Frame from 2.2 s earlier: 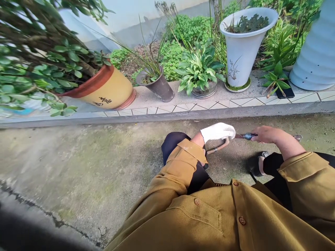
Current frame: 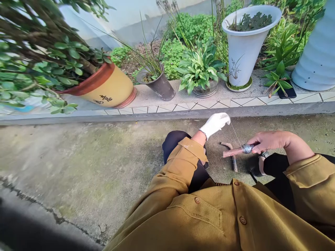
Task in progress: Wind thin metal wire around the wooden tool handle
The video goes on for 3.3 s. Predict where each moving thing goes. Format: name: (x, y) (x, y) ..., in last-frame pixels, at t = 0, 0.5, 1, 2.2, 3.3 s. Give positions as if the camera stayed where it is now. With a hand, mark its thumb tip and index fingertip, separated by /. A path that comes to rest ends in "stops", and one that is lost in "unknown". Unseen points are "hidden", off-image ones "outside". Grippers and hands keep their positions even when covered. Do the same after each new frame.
straight wooden handle with wire coil: (254, 148) (263, 123) (252, 147) (259, 123) (275, 114)
bent wooden stick: (233, 155) (233, 155) (233, 155) (233, 155) (228, 151)
thin metal wire: (238, 139) (246, 121) (241, 142) (245, 120) (254, 119)
right hand: (253, 152)/(253, 153) (253, 122)/(255, 125) (250, 151)/(252, 152) (251, 122)/(250, 127) (266, 112)/(267, 116)

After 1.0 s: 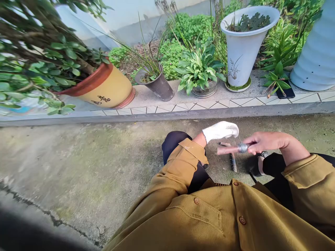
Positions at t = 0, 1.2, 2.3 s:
straight wooden handle with wire coil: (251, 147) (258, 124) (274, 114)
bent wooden stick: (232, 155) (232, 155) (227, 151)
thin metal wire: (240, 142) (244, 120) (253, 120)
right hand: (249, 151)/(252, 152) (250, 122)/(250, 127) (265, 112)/(266, 117)

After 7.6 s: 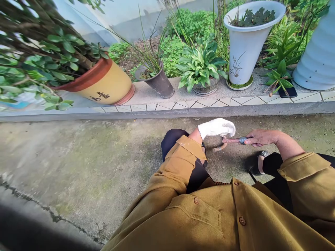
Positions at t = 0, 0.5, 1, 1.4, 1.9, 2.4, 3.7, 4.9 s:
straight wooden handle with wire coil: (252, 141) (245, 146) (267, 128) (261, 132) (268, 119) hidden (257, 127) (261, 144)
bent wooden stick: hidden (222, 142) (223, 143) (224, 142) (224, 149) (221, 152) stops
thin metal wire: (239, 138) (237, 140) (248, 127) (247, 130) (252, 122) (250, 127) (241, 128) (241, 143)
right hand: (243, 144)/(253, 147) (242, 151)/(243, 152) (256, 129)/(258, 130) (254, 137)/(255, 140) (259, 119)/(261, 121) unknown

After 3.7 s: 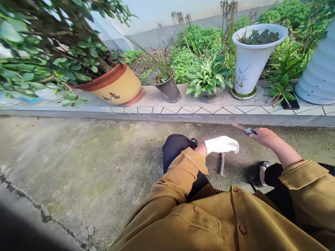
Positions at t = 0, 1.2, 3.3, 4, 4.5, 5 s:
straight wooden handle with wire coil: (261, 136) (264, 152) (255, 158) (271, 139) (276, 140) (273, 148)
bent wooden stick: (222, 161) (222, 161) (222, 161) (222, 161) (236, 153) (243, 154)
thin metal wire: (244, 136) (245, 151) (241, 152) (252, 137) (259, 135) (256, 144)
left hand: (237, 151)/(235, 154) (237, 142)/(236, 145) unknown
right hand: (250, 136)/(252, 138) (254, 160)/(256, 161) (250, 165)/(253, 165) (259, 138)/(261, 138) (269, 141)/(269, 144) (256, 150)/(261, 149)

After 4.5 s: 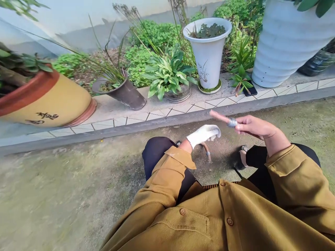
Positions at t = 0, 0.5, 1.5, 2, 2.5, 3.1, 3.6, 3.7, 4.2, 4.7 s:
straight wooden handle with wire coil: (241, 127) (243, 135) (241, 136) (239, 124) (239, 141) (237, 130) (235, 125) (238, 121) (228, 153) (240, 129)
bent wooden stick: (207, 150) (212, 149) (219, 149) (215, 146) (213, 145) (211, 145) (209, 145) (208, 145) (203, 150) (209, 150)
thin metal wire: (227, 126) (228, 135) (226, 137) (225, 121) (225, 142) (225, 132) (223, 125) (225, 125) (218, 150) (224, 132)
left hand: (219, 133)/(219, 136) (222, 141)/(220, 144) (222, 144)/(219, 146) (220, 135)/(219, 140) (219, 141)/(216, 144) (218, 146)/(217, 148) (218, 138)/(217, 143) (220, 143)/(218, 147) (213, 140)/(212, 143) (217, 145)/(215, 148)
right hand: (235, 130)/(236, 133) (230, 139)/(234, 138) (231, 141)/(234, 139) (230, 121)/(235, 126) (227, 150)/(229, 146) (228, 129)/(231, 130) (228, 124)/(227, 128) (229, 118)/(230, 124) (226, 158)/(230, 157) (230, 130)/(233, 130)

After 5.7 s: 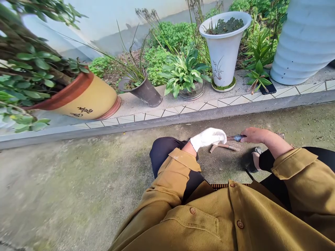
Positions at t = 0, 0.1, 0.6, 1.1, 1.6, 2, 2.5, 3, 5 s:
straight wooden handle with wire coil: (250, 138) (244, 148) (252, 124) (246, 127) (250, 139) (248, 121) (247, 144) (247, 122) (245, 150)
thin metal wire: (233, 138) (229, 143) (236, 129) (234, 126) (234, 140) (234, 122) (232, 145) (232, 122) (229, 147)
left hand: (226, 139)/(225, 143) (221, 133)/(221, 137) (228, 143)/(226, 146) (224, 133)/(224, 136) (226, 140)/(224, 142) (227, 135)/(225, 139) (226, 143)/(227, 145) (229, 136)/(228, 140) (222, 137)/(220, 139)
right hand: (241, 142)/(242, 142) (240, 155)/(242, 154) (244, 125)/(249, 128) (241, 130)/(241, 133) (243, 145)/(245, 146) (240, 120)/(241, 127) (238, 150)/(239, 149) (237, 120)/(237, 126) (240, 155)/(243, 155)

